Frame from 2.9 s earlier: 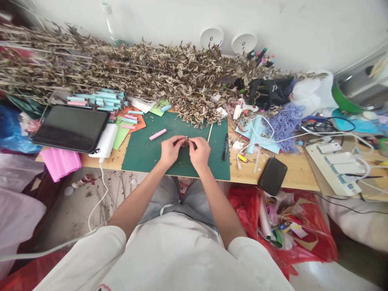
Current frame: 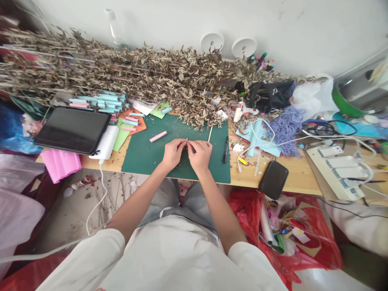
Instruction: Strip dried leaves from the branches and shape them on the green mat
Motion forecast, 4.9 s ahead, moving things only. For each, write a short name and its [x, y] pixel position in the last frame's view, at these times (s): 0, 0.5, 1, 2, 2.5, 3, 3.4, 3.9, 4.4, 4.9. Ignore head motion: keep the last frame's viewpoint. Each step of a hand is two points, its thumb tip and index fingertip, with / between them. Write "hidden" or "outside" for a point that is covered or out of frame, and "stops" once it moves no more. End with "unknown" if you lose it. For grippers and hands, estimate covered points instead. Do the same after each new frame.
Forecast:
left hand: [185, 143]/[189, 142] [185, 142]/[188, 143] [183, 141]/[187, 142] [191, 156]/[190, 137] [183, 154]/[187, 140] [184, 167]/[183, 148] [176, 143]/[176, 143] [161, 154]/[163, 154] [177, 157]/[181, 146] [178, 166]/[178, 154]
right hand: [189, 143]/[187, 143] [190, 144]/[188, 145] [190, 143]/[188, 143] [195, 134]/[191, 134] [196, 134]/[190, 134] [209, 156]/[208, 151] [196, 155]/[193, 153] [183, 153]/[178, 154] [188, 156]/[185, 157] [189, 154]/[186, 156]

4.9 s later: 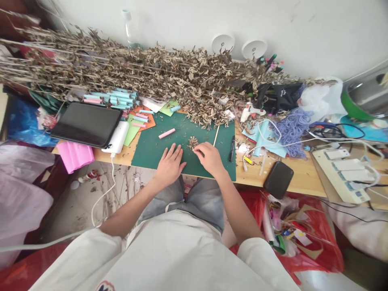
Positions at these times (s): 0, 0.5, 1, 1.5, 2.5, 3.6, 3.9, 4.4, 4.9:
left hand: [184, 162]/[185, 150] [180, 142]/[185, 136] [183, 138]/[189, 132] [195, 141]/[196, 138] [192, 143]/[193, 142] stops
right hand: [196, 151]/[193, 153] [199, 139]/[195, 139] [198, 135]/[193, 134] [195, 140]/[199, 138] [196, 144]/[192, 143] [198, 144]/[196, 145] [197, 144]/[195, 138] [196, 145]/[193, 144] [196, 145]/[194, 144]

